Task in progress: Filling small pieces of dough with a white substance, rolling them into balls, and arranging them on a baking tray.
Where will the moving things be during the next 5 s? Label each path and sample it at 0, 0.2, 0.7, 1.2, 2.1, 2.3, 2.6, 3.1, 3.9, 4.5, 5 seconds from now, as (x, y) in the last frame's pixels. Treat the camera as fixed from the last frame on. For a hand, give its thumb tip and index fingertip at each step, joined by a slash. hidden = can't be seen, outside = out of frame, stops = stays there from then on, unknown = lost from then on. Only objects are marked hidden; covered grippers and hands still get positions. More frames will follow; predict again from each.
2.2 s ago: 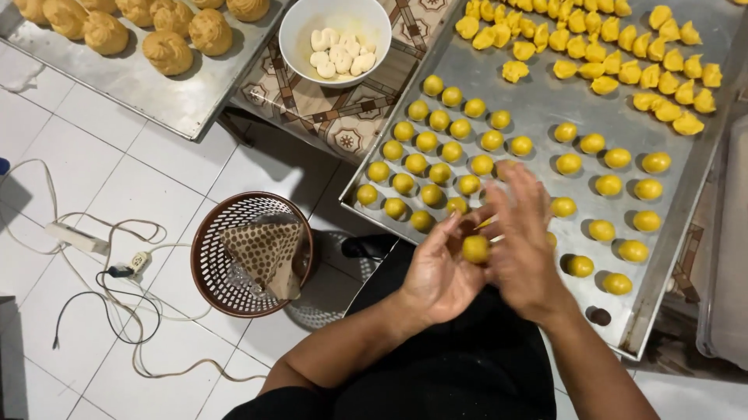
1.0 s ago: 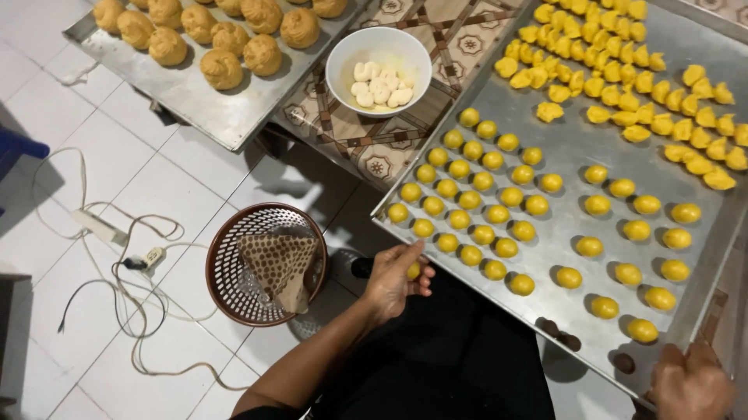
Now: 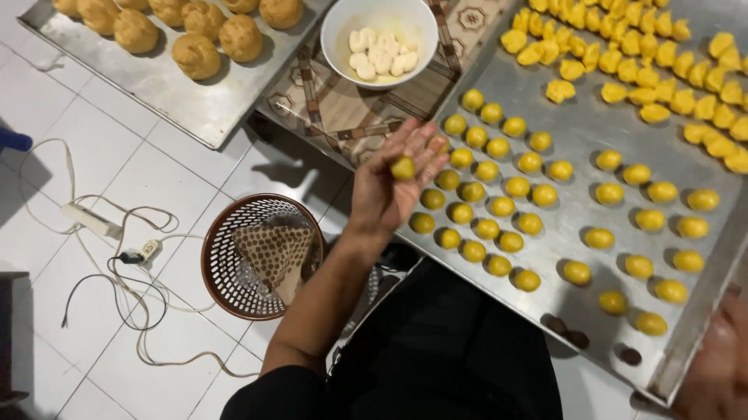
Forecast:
yellow dough ball: (403, 168) (459, 230) hidden hidden (480, 315) (487, 320) hidden hidden hidden (488, 308) (523, 331)
left hand: (400, 145)/(415, 120) (459, 205)/(488, 167) (462, 230)/(516, 216) (467, 261)/(523, 230) (457, 250)/(505, 247) (460, 248)/(504, 248) (473, 265)/(512, 252) (463, 254)/(515, 247) (468, 258)/(528, 235) (464, 243)/(522, 232) (505, 304)/(525, 301)
right hand: (695, 328)/(689, 302) (551, 260)/(561, 191) (452, 305)/(449, 241) (425, 362)/(416, 321) (467, 333)/(471, 270) (494, 342)/(499, 245) (445, 341)/(438, 274) (474, 310)/(483, 262) (458, 346)/(453, 308) (490, 347)/(508, 304) (508, 344)/(533, 317)

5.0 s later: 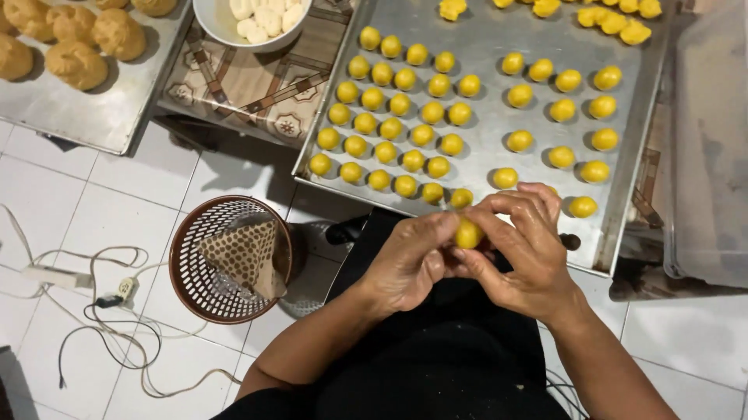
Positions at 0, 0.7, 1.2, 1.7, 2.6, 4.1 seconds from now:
yellow dough ball: (467, 233) (481, 244) (478, 245) (477, 248) (473, 245) (472, 245)
left hand: (448, 215)/(471, 211) (473, 234)/(487, 227) (470, 234)/(485, 231) (462, 227)/(476, 233) (469, 241)/(476, 240) (460, 237)/(478, 246)
right hand: (454, 247)/(465, 212) (460, 258)/(480, 207) (459, 260)/(470, 216) (458, 258)/(465, 221) (455, 252)/(461, 216) (454, 263)/(462, 220)

